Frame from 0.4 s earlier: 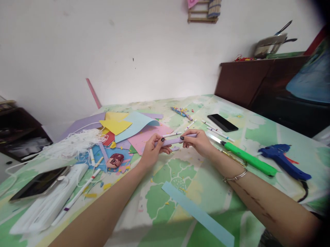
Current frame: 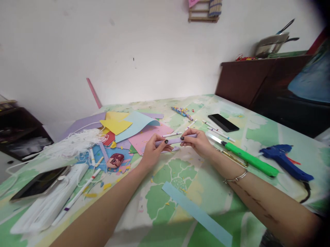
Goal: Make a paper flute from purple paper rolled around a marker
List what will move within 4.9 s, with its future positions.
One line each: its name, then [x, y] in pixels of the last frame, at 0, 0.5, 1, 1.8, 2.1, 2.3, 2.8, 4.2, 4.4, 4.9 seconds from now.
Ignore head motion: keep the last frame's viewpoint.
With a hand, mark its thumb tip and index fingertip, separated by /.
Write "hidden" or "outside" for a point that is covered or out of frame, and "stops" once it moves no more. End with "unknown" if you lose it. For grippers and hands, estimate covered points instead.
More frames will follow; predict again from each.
purple paper tube with holes: [175, 141] [176, 141] [179, 138] [181, 136] [179, 140] [179, 139] [178, 139] [178, 142] stops
left hand: [169, 139]/[164, 141] [167, 141]/[169, 143] [167, 142]/[171, 139] [171, 146]/[175, 140] [172, 148]/[175, 145] [173, 150]/[176, 145] [167, 153]/[171, 145] [180, 147]/[178, 156] stops

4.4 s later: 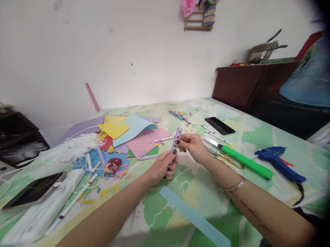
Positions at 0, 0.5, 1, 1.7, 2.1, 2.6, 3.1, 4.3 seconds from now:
left hand: [177, 151]/[175, 161] [179, 151]/[173, 160] [180, 154]/[174, 163] [178, 151]/[174, 163] [178, 151]/[175, 162] [179, 150]/[174, 162] [180, 152]/[175, 164] [176, 162]/[176, 159]
right hand: [176, 142]/[177, 145] [179, 137]/[178, 135] [180, 137]/[178, 135] [174, 142]/[175, 141] [175, 142]/[175, 140] [175, 143]/[175, 140] [180, 135]/[177, 136] [181, 137]/[180, 135]

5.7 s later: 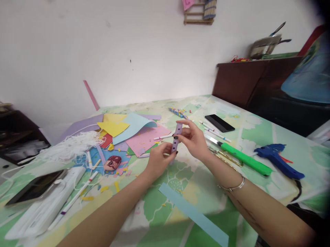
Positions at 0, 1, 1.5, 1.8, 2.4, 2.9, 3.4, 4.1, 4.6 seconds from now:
purple paper tube with holes: [175, 142] [174, 143] [174, 143] [175, 142] [175, 145] [175, 148] [170, 145] [169, 144] [170, 147]
blue hot glue gun: [276, 158] [276, 158] [276, 158] [276, 158] [276, 158] [276, 158] [276, 158] [278, 156] [296, 150]
left hand: [176, 153]/[175, 150] [177, 153]/[176, 152] [177, 154]/[176, 153] [178, 158]/[178, 151] [183, 158]/[179, 151] [180, 152]/[177, 150] [175, 147]/[173, 144] [171, 147]/[171, 144] [174, 150]/[174, 147]
right hand: [176, 137]/[177, 124] [174, 140]/[175, 124] [173, 139]/[175, 127] [174, 136]/[176, 125] [175, 134]/[176, 123] [173, 136]/[171, 124] [189, 122]/[189, 116] [275, 154]/[296, 154] [286, 156]/[303, 164]

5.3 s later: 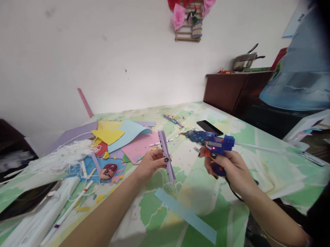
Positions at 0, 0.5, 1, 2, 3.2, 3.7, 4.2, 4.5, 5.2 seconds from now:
purple paper tube with holes: [167, 156] [168, 159] [167, 163] [165, 166] [164, 165] [163, 160] [164, 160] [164, 159] [164, 156]
blue hot glue gun: [214, 144] [194, 145] [197, 150] [198, 155] [196, 161] [195, 165] [193, 165] [192, 169] [194, 174]
left hand: [170, 159]/[170, 156] [172, 163]/[172, 160] [170, 169]/[171, 166] [168, 174]/[167, 171] [167, 172]/[166, 169] [166, 167]/[167, 163] [168, 166]/[169, 162] [168, 164]/[169, 160] [168, 162]/[168, 157]
right hand: [210, 155]/[204, 154] [190, 155]/[194, 165] [193, 161]/[199, 175] [193, 168]/[200, 183] [193, 174]/[200, 189] [192, 178]/[198, 189] [190, 176]/[197, 188] [190, 180]/[193, 188] [191, 184]/[197, 198]

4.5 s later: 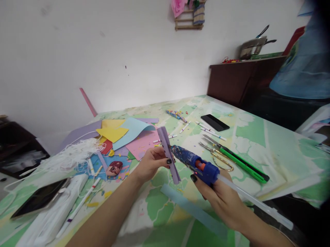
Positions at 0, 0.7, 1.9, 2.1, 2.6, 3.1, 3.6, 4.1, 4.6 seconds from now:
purple paper tube with holes: [169, 155] [168, 153] [166, 150] [167, 150] [166, 150] [163, 148] [161, 146] [158, 143] [156, 141]
blue hot glue gun: [199, 165] [201, 171] [202, 176] [201, 174] [199, 173] [201, 180] [203, 184] [205, 188] [206, 189]
left hand: [173, 161]/[173, 156] [172, 158]/[173, 153] [169, 154]/[171, 151] [170, 155]/[171, 151] [170, 155]/[171, 151] [166, 151]/[167, 148] [165, 149]/[165, 145] [161, 145]/[161, 143] [159, 143]/[159, 140]
right hand: [196, 177]/[200, 185] [197, 181]/[204, 195] [198, 186]/[204, 198] [198, 186]/[202, 196] [193, 183]/[197, 191] [198, 192]/[201, 202] [199, 194]/[204, 204] [201, 198]/[203, 206] [203, 199]/[205, 209]

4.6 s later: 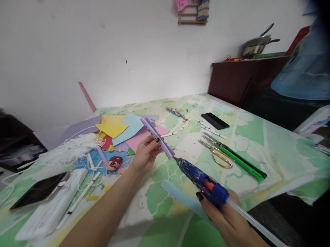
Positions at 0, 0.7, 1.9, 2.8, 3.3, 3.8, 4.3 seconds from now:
purple paper tube with holes: [157, 137] [158, 137] [171, 145] stops
blue hot glue gun: [206, 184] [264, 145] [253, 148] stops
left hand: [160, 139]/[159, 136] [163, 141]/[162, 137] [171, 154]/[173, 148] [170, 157]/[172, 153] [167, 160]/[173, 157] stops
right hand: [203, 194]/[205, 203] [261, 159]/[265, 148] [174, 135]/[169, 130] [171, 133]/[169, 134] [171, 133]/[169, 134] stops

